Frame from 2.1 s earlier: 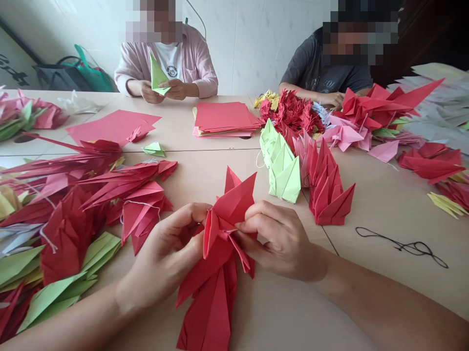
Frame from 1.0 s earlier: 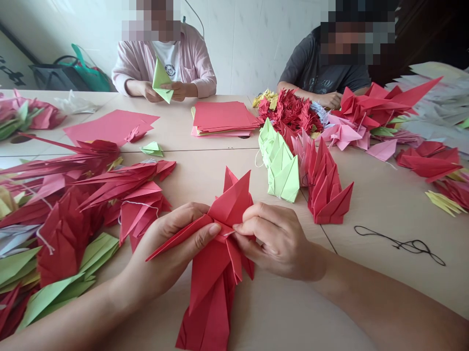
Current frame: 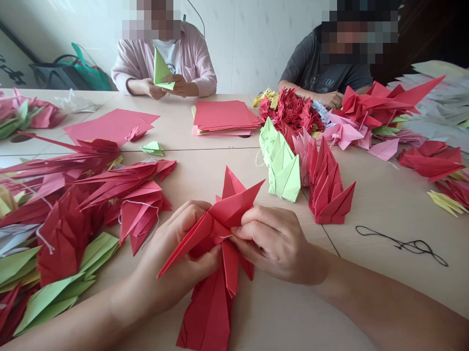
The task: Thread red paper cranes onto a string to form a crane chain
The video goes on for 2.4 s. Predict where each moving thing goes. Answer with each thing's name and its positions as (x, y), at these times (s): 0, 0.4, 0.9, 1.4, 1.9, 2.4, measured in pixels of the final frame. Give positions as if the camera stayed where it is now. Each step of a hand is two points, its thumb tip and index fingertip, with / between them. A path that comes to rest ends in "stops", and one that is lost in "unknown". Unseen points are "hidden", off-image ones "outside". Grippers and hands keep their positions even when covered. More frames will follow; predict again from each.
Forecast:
right hand: (233, 232)/(240, 242) (235, 226)/(240, 236) (234, 232)/(239, 242) (234, 226)/(239, 231) (236, 224)/(241, 232) (234, 226)/(238, 226)

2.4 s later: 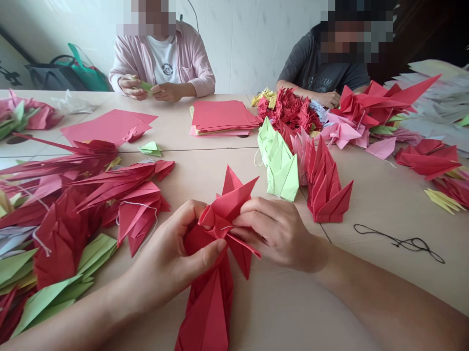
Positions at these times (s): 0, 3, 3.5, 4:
left hand: (225, 236)/(214, 231) (219, 219)/(215, 220) (223, 221)/(218, 222) (225, 226)/(221, 233)

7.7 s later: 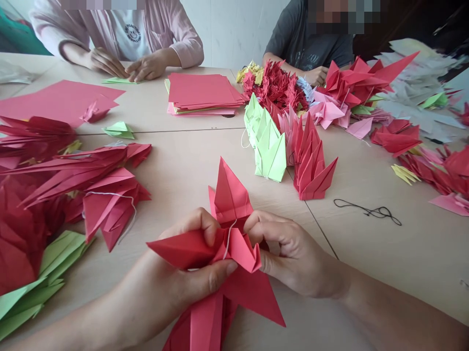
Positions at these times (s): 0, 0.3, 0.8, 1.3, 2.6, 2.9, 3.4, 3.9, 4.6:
string of red paper cranes: (226, 255) (227, 266) (221, 256) (220, 260) (221, 263) (217, 264) (214, 233) (204, 230) (207, 215)
left hand: (238, 253)/(209, 250) (234, 244)/(211, 243) (231, 233)/(211, 238) (233, 234)/(212, 240) (222, 241)/(212, 240) (221, 241)/(223, 223) (194, 190)/(213, 195) (154, 167)/(196, 187) (166, 193)/(178, 182)
right hand: (243, 258)/(246, 266) (241, 260)/(240, 254) (237, 270)/(223, 265) (236, 273)/(221, 273) (251, 248)/(247, 251) (249, 214)/(252, 187) (256, 206)/(256, 193) (269, 204)/(255, 210) (243, 207)/(239, 208)

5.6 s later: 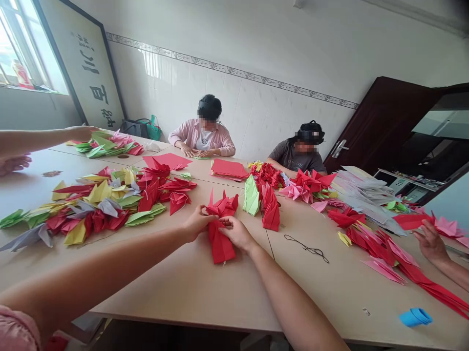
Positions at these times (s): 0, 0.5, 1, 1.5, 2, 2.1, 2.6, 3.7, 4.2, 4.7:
string of red paper cranes: (220, 224) (222, 220) (223, 213) (222, 212) (220, 211) (220, 209) (218, 210) (218, 214) (219, 212) (219, 209)
left hand: (216, 211)/(216, 209) (216, 201)/(216, 202) (215, 205)/(216, 206) (211, 230)/(213, 225) (207, 232)/(205, 236) (211, 221)/(209, 224) (213, 200)/(216, 210) (220, 215)/(222, 213) (220, 214)/(217, 216) (221, 210)/(220, 213)
right hand: (217, 223)/(216, 221) (223, 224)/(221, 226) (227, 217)/(226, 218) (230, 217)/(232, 219) (227, 210)/(228, 213) (226, 210)/(227, 212) (223, 221)/(220, 218) (219, 221)/(220, 219) (221, 222)/(219, 213) (222, 221)/(215, 210)

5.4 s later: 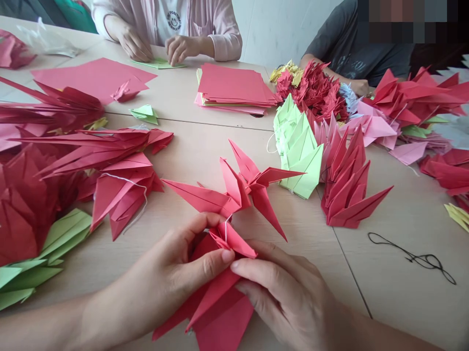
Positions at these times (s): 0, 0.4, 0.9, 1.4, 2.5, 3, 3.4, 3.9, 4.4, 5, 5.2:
string of red paper cranes: (229, 239) (230, 240) (230, 240) (234, 238) (243, 236) (242, 239) (241, 239) (241, 239) (235, 239) stops
left hand: (242, 249)/(239, 236) (243, 251)/(241, 238) (238, 249)/(239, 235) (239, 254)/(230, 238) (229, 265)/(236, 269) (239, 256)/(229, 276) (234, 237)/(230, 250) (243, 255)/(224, 259) (241, 239)/(216, 250) (239, 243)/(217, 255) (245, 244)/(218, 257)
right hand: (244, 279)/(230, 268) (255, 267)/(251, 285) (250, 274)/(237, 273) (247, 259)/(244, 252) (257, 258)/(257, 280) (253, 264)/(254, 282) (255, 264)/(256, 284) (253, 267)/(253, 281) (252, 274)/(256, 287) (258, 273)/(247, 282) (259, 276)/(248, 293)

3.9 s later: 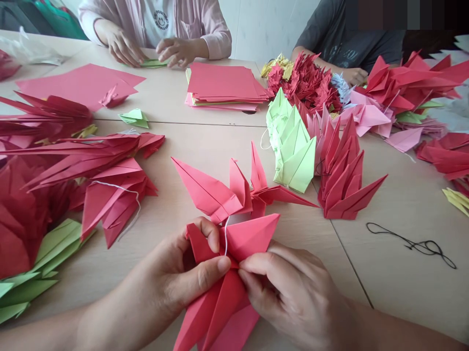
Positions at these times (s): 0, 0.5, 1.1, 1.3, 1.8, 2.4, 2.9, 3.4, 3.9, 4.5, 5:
string of red paper cranes: (234, 239) (228, 240) (228, 243) (230, 243) (229, 242) (236, 245) (234, 245) (235, 245) (233, 245) (227, 247) (231, 246)
left hand: (236, 256)/(218, 261) (234, 239)/(209, 252) (232, 243)/(211, 257) (238, 244)/(212, 259) (234, 264)/(217, 261) (237, 266)/(226, 276) (243, 281)/(216, 278) (235, 260)/(229, 267) (228, 253)/(243, 254) (236, 266)/(232, 276) (216, 244)/(227, 207)
right hand: (247, 267)/(249, 281) (246, 274)/(252, 287) (253, 273)/(242, 282) (254, 276)/(243, 294) (243, 270)/(237, 265) (249, 265)/(265, 287) (246, 278)/(257, 294) (255, 268)/(261, 289) (251, 268)/(256, 284) (248, 281)/(233, 271) (253, 273)/(240, 273)

